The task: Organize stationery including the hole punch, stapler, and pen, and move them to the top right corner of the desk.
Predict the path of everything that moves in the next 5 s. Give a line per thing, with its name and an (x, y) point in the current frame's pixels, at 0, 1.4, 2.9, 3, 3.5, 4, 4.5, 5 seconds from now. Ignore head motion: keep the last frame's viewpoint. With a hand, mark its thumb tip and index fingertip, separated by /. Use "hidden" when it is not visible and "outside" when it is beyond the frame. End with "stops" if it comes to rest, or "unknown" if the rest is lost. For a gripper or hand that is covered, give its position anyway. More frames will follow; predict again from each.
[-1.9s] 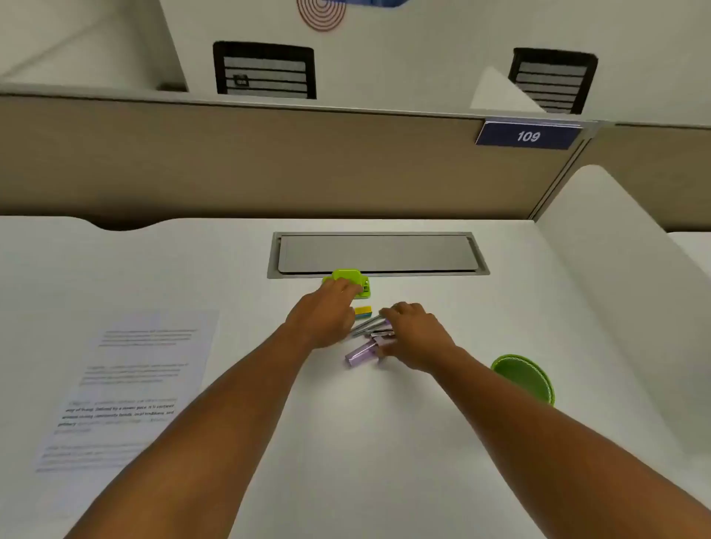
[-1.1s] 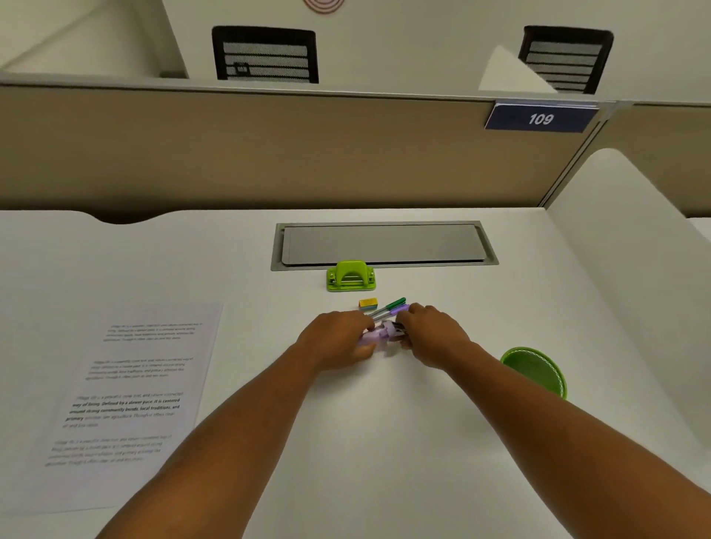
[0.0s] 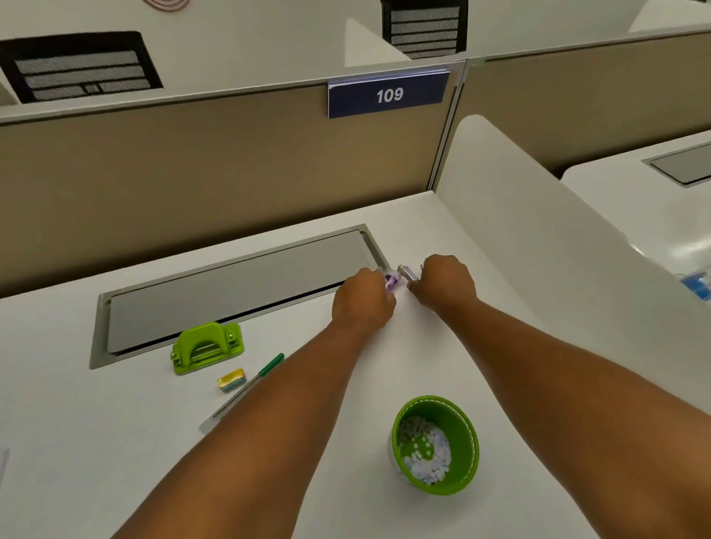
silver metal stapler: (409, 275) (423, 291) stops
yellow multicolored eraser: (231, 380) (228, 380) (400, 299) (405, 299) (408, 295) (406, 300) (404, 306) (404, 306)
green-capped pen: (244, 390) (241, 397) (441, 271) (445, 272) (439, 277) (455, 292) stops
purple-capped pen: hidden (234, 410) hidden hidden hidden hidden (438, 304) (438, 304)
left hand: (388, 290)/(377, 287) (234, 389)/(229, 358) (403, 295)/(394, 298) (407, 294)/(397, 290) (417, 294)/(402, 284) (356, 307)/(348, 297) (178, 381)/(186, 380) outside
right hand: (415, 282)/(427, 285) (259, 387)/(252, 374) (458, 298)/(458, 298) (461, 297)/(461, 298) (458, 295)/(461, 297) (387, 285)/(392, 281) (245, 371)/(253, 357) (64, 532)/(85, 505)

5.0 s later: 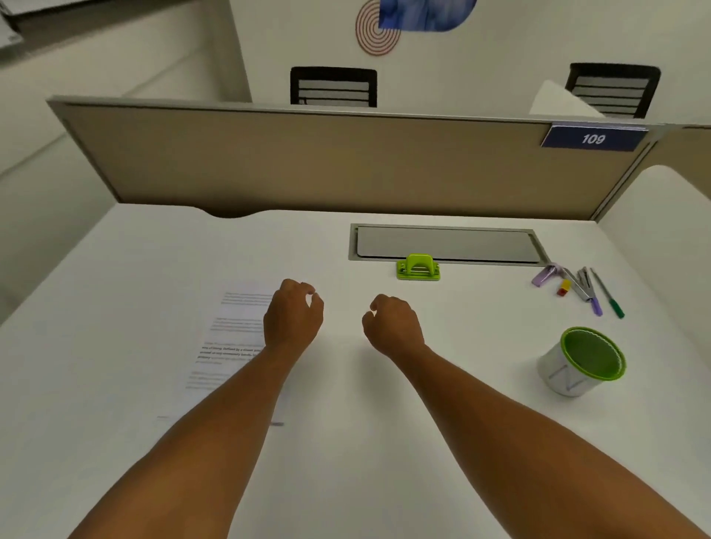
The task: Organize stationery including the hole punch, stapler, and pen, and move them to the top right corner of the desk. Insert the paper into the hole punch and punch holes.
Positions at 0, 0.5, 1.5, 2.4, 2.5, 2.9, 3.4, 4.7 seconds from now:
printed paper sheets: (231, 350) (274, 348) (278, 346) (337, 321) (348, 325) (385, 336) (412, 353) (418, 338)
left hand: (318, 294)/(316, 292) (226, 326)/(210, 320) (218, 340)/(194, 341) (265, 306)/(265, 320) (277, 302)/(279, 315) (345, 291)/(347, 301) (392, 289)/(391, 292) (417, 250)/(415, 249)
right hand: (376, 312)/(377, 309) (310, 343)/(312, 347) (290, 344)/(281, 344) (365, 334)/(359, 332) (375, 336)/(370, 335) (431, 342)/(420, 344) (459, 358)/(455, 353) (449, 347)/(452, 347)

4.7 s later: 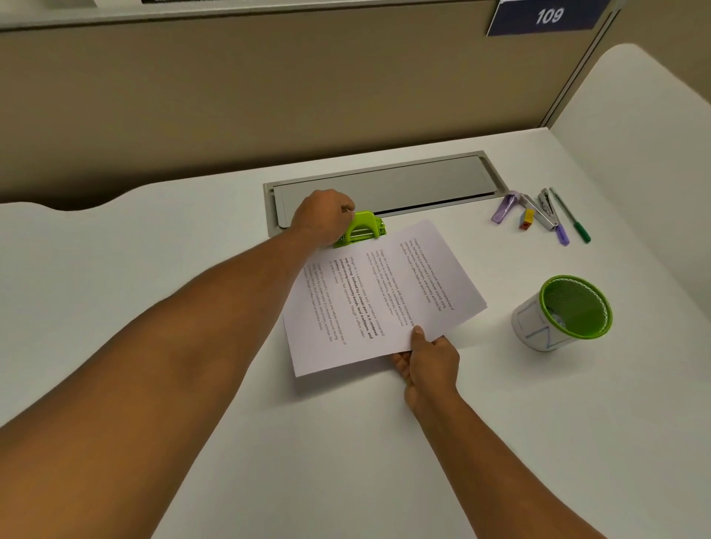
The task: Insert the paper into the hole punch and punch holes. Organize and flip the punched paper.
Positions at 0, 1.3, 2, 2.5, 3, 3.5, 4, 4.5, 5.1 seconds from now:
printed paper sheets: (375, 296) (376, 284) (378, 286) (379, 285) (381, 284) (379, 285) (378, 301) (396, 305) (396, 290)
left hand: (353, 209)/(351, 206) (352, 226)/(350, 208) (379, 187)/(366, 175) (379, 184)/(365, 170) (381, 189)/(366, 170) (384, 182)/(370, 165) (389, 180)/(379, 171) (374, 186)/(374, 186) (330, 237)/(342, 235)
right hand: (413, 329)/(416, 325) (413, 309)/(411, 311) (410, 313)/(409, 311) (412, 311)/(414, 303) (412, 311)/(412, 303) (411, 310)/(412, 301) (413, 332)/(415, 323) (446, 334)/(441, 333) (477, 293)/(469, 284)

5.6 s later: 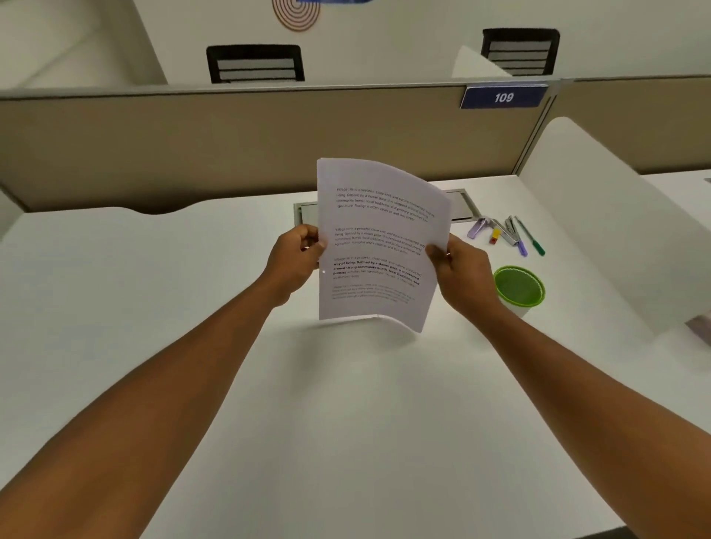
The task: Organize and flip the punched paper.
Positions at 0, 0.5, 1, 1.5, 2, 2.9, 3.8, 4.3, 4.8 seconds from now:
printed paper sheets: (378, 247) (388, 258) (388, 253) (376, 261) (371, 261) (372, 263) (386, 240) (384, 243) (390, 232)
left hand: (324, 239)/(327, 238) (330, 245)/(332, 237) (326, 244)/(332, 233) (323, 258)/(328, 248) (316, 269)/(321, 261) (313, 250)/(317, 241) (326, 256)/(330, 248) (330, 273)/(333, 260) (333, 262)/(337, 256)
right hand: (433, 243)/(426, 239) (438, 245)/(439, 237) (444, 239)/(437, 241) (432, 257)/(424, 254) (427, 256)/(421, 251) (430, 231)/(428, 222) (437, 251)/(430, 247) (433, 262)/(429, 252) (437, 253)/(429, 249)

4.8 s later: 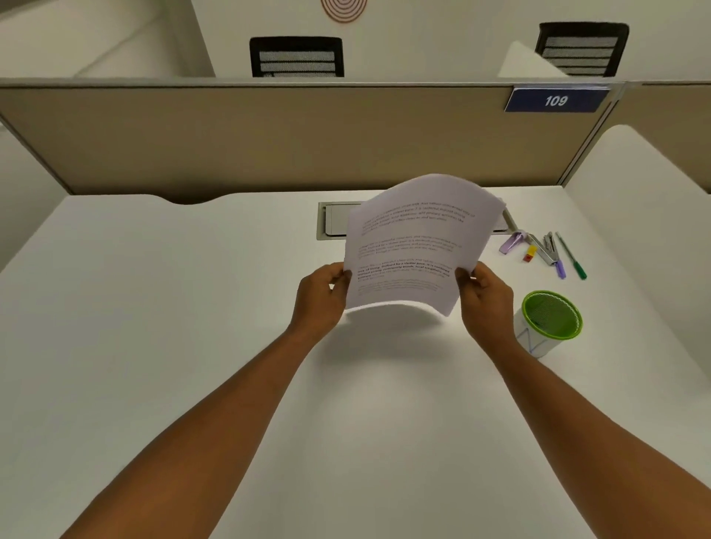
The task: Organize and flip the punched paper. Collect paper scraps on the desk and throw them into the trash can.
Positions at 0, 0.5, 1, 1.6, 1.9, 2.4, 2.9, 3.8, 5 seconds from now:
printed paper sheets: (411, 247) (359, 222) (288, 278) (250, 267) (255, 241) stops
left hand: (349, 272)/(354, 264) (294, 241)/(303, 238) (225, 271)/(230, 267) (196, 264)/(201, 263) (204, 235)/(208, 237) (216, 235)/(216, 238) (217, 236)/(216, 244) (319, 300)/(323, 286) (367, 341)/(357, 317)
right hand: (461, 271)/(454, 266) (418, 240)/(410, 239) (336, 282)/(331, 285) (296, 270)/(290, 271) (298, 248)/(296, 251) (302, 242)/(300, 240) (304, 240)/(308, 239) (388, 287)/(381, 283) (392, 356)/(396, 325)

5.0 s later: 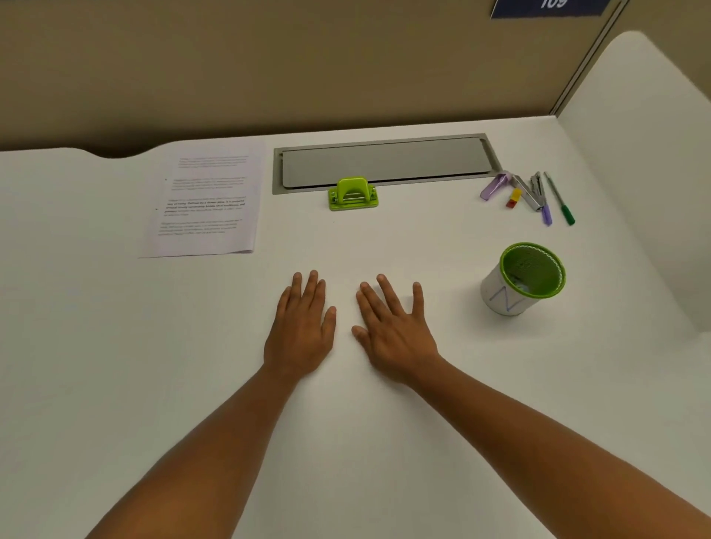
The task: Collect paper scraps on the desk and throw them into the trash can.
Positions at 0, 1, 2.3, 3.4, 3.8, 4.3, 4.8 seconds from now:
small white paper scraps: hidden (377, 295) (428, 279) (538, 254) hidden hidden hidden
right hand: (356, 324)/(361, 289) (388, 295)/(384, 282) (426, 258)/(426, 262) (553, 252)/(540, 247) (539, 250)/(533, 253) (467, 240)/(461, 235) (323, 240)/(330, 218)

